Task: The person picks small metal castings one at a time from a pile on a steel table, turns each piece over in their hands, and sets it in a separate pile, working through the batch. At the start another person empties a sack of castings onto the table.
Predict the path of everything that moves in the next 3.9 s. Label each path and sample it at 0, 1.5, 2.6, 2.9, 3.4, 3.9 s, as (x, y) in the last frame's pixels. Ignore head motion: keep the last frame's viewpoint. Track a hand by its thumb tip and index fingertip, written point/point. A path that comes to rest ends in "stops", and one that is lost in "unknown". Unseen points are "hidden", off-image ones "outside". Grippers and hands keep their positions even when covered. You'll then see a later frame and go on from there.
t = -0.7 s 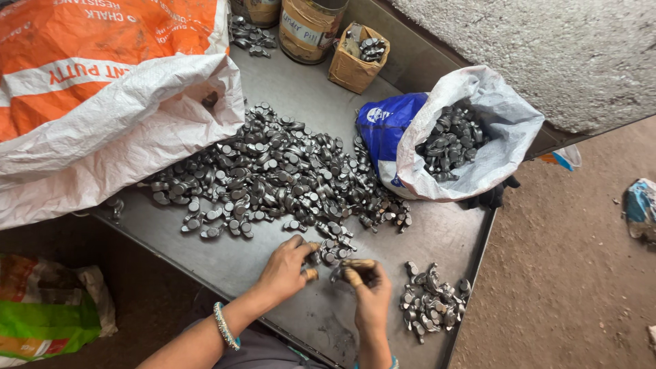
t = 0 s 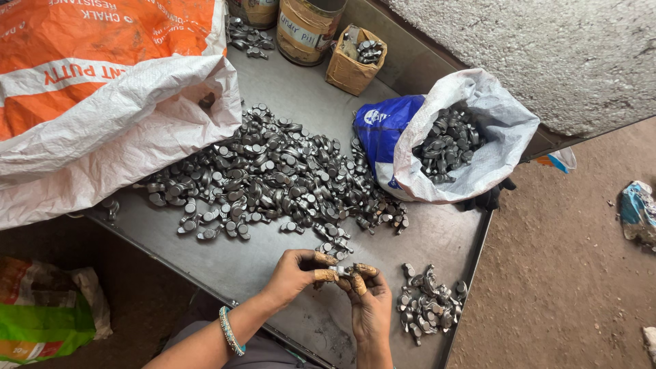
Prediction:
small metal casting: (341, 271) (335, 280) (362, 284) (362, 289) (364, 284) (362, 291)
left hand: (331, 274)/(334, 265) (323, 265)/(325, 276) (312, 269)/(310, 248) (310, 269)/(309, 251) stops
right hand: (357, 277)/(361, 270) (352, 276)/(347, 274) (371, 282)/(367, 268) (371, 295)/(372, 267) (370, 294)/(370, 270) (374, 296)/(363, 279)

